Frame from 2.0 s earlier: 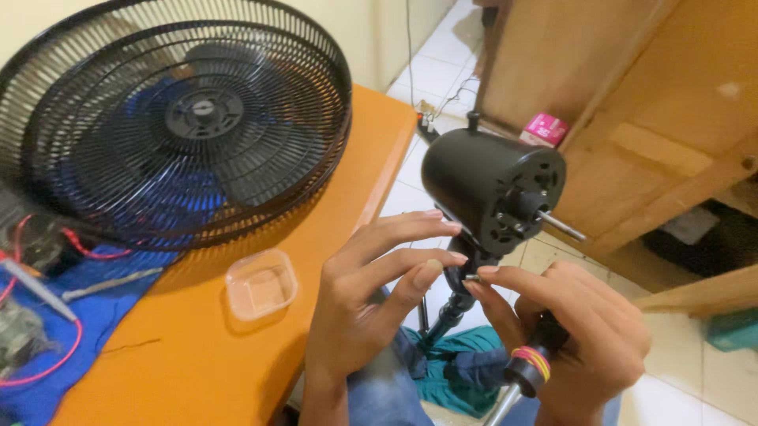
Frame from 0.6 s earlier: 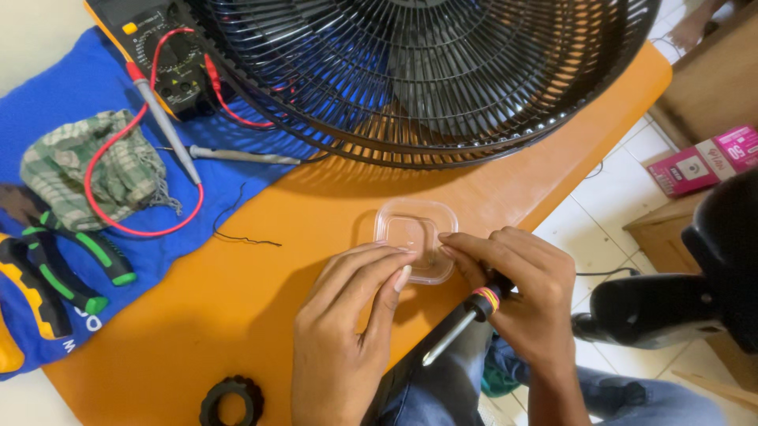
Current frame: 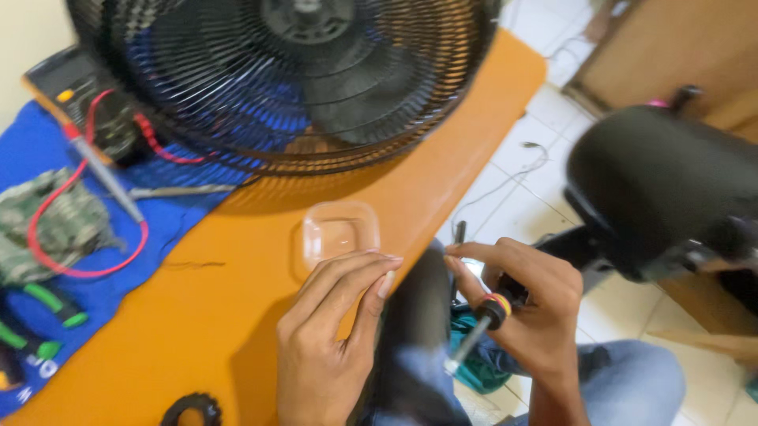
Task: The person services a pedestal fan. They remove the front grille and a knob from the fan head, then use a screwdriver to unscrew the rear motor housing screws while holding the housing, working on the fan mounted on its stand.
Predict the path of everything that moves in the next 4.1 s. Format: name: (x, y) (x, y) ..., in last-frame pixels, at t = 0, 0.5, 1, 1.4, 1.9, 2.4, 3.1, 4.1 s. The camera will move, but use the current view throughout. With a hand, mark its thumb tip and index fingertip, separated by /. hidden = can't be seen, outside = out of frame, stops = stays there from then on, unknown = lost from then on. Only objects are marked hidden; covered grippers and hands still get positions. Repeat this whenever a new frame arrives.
black-handled screwdriver with red and yellow bands: (494, 309) (617, 335) (675, 339) (685, 329) (673, 328) (680, 338) (701, 348) (717, 342)
small silver screw: hidden hidden hidden (703, 252) (703, 252) (703, 252) (705, 257) (741, 257)
left hand: (383, 279)/(386, 260) (530, 281)/(541, 263) (717, 164)/(755, 144) (701, 164)/(732, 166) (705, 166)/(734, 157) (695, 169)/(744, 164) (707, 171)/outside (721, 174)/outside
right hand: (453, 265)/(458, 246) (591, 343)/(620, 303) (660, 355)/(708, 335) (669, 343)/(714, 321) (658, 341)/(707, 318) (662, 352)/(711, 326) (688, 364)/(717, 336) (742, 376)/(744, 323)

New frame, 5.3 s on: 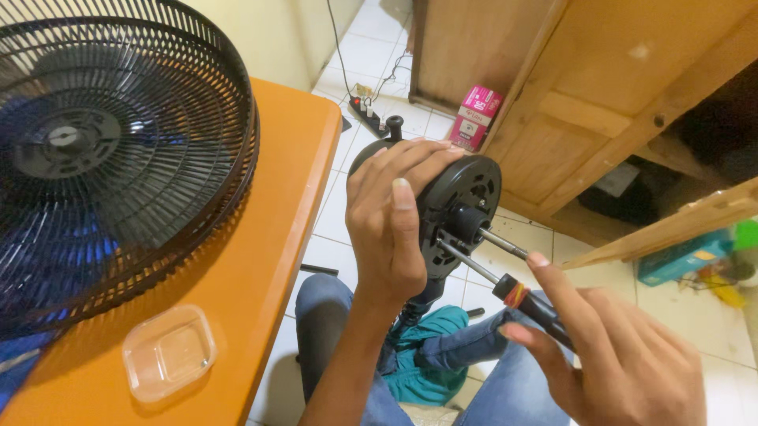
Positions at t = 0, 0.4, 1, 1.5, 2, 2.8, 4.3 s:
right hand: (520, 322)/(537, 262) (543, 325)/(530, 299) (543, 315)/(538, 292) (535, 324)/(518, 306) (538, 319)/(517, 309) (525, 315)/(548, 282) (527, 326)/(528, 301)

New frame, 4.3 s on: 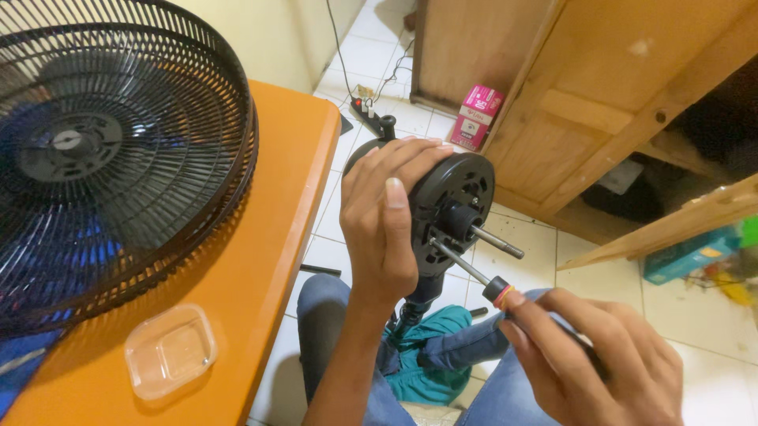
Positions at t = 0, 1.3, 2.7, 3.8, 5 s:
black-handled screwdriver with red and yellow bands: (502, 295) (507, 294) (504, 295) (503, 298) (502, 323)
left hand: (391, 186)/(441, 158) (423, 259)/(433, 160) (421, 253)/(434, 164) stops
right hand: (524, 323)/(524, 297) (529, 314)/(552, 286) (525, 316)/(530, 303) (543, 334)/(514, 322) (462, 300)/(476, 282)

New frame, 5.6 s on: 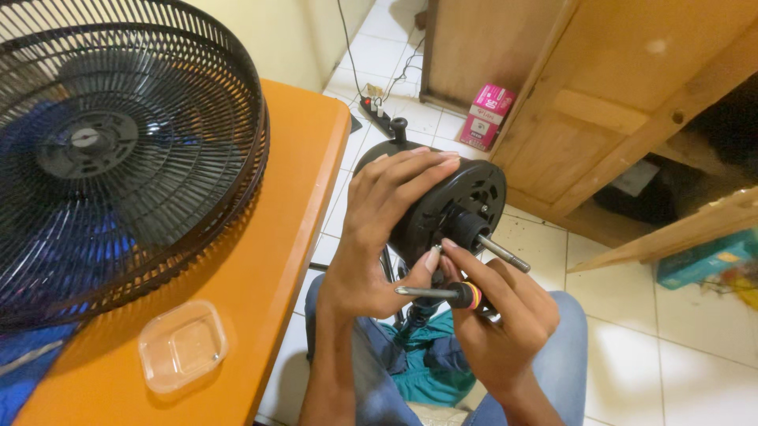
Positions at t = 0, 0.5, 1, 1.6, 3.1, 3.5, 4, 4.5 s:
black-handled screwdriver with red and yellow bands: (468, 295) (465, 300) (463, 310) (487, 312) (337, 332) (272, 344) (284, 333) (354, 330)
small silver screw: (438, 247) (442, 251) (445, 257) (455, 259) (278, 325) (221, 346) (225, 348) hidden
left hand: (431, 261)/(442, 171) (436, 267)/(447, 175) (440, 268)/(450, 176) (435, 249)/(424, 173) (263, 345)/(251, 316) (209, 371)/(189, 341) (211, 363)/(191, 336) (265, 341)/(251, 314)
right hand: (453, 271)/(456, 242) (450, 272)/(456, 243) (447, 269)/(462, 251) (458, 267)/(471, 252) (297, 322)/(300, 306) (252, 343)/(237, 327) (259, 327)/(248, 313) (320, 315)/(316, 298)

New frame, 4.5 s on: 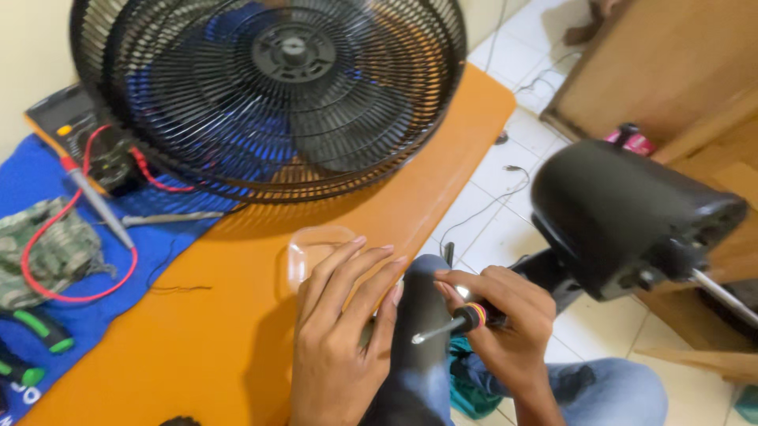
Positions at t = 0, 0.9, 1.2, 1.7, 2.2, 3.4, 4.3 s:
black-handled screwdriver with red and yellow bands: (473, 316) (663, 368) (652, 365) (668, 353) (676, 353) (696, 341) (689, 338)
left hand: (394, 289)/(395, 259) (631, 221)/(665, 183) (678, 204)/(705, 182) (666, 187)/(689, 189) (666, 187)/(692, 188) (659, 184)/(685, 185) (654, 181)/(685, 183)
right hand: (439, 288)/(448, 271) (626, 374)/(657, 345) (633, 375)/(668, 350) (652, 360)/(683, 333) (665, 362)/(691, 337) (674, 346)/(709, 336) (676, 343)/(725, 346)

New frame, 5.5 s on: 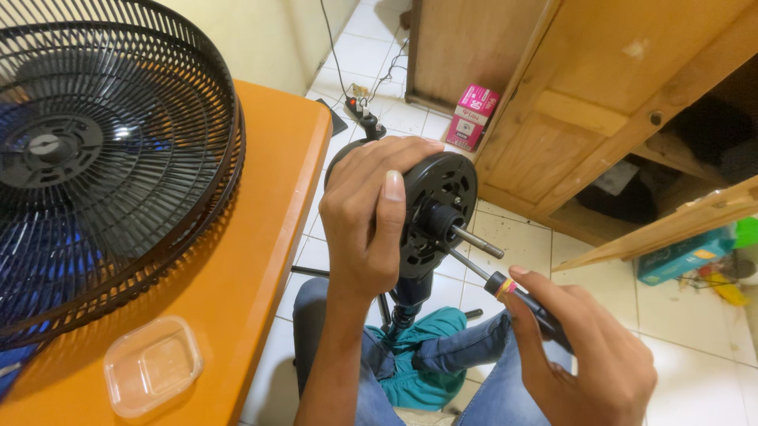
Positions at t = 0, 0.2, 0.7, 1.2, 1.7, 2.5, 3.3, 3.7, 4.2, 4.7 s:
right hand: (509, 290)/(525, 267) (502, 292)/(518, 280) (500, 312)/(502, 296) (507, 313)/(541, 270) (489, 324)/(536, 271) (503, 311)/(505, 292) (509, 306)/(509, 290) (511, 299)/(528, 291) (495, 309)/(519, 295) (499, 301)/(521, 289)

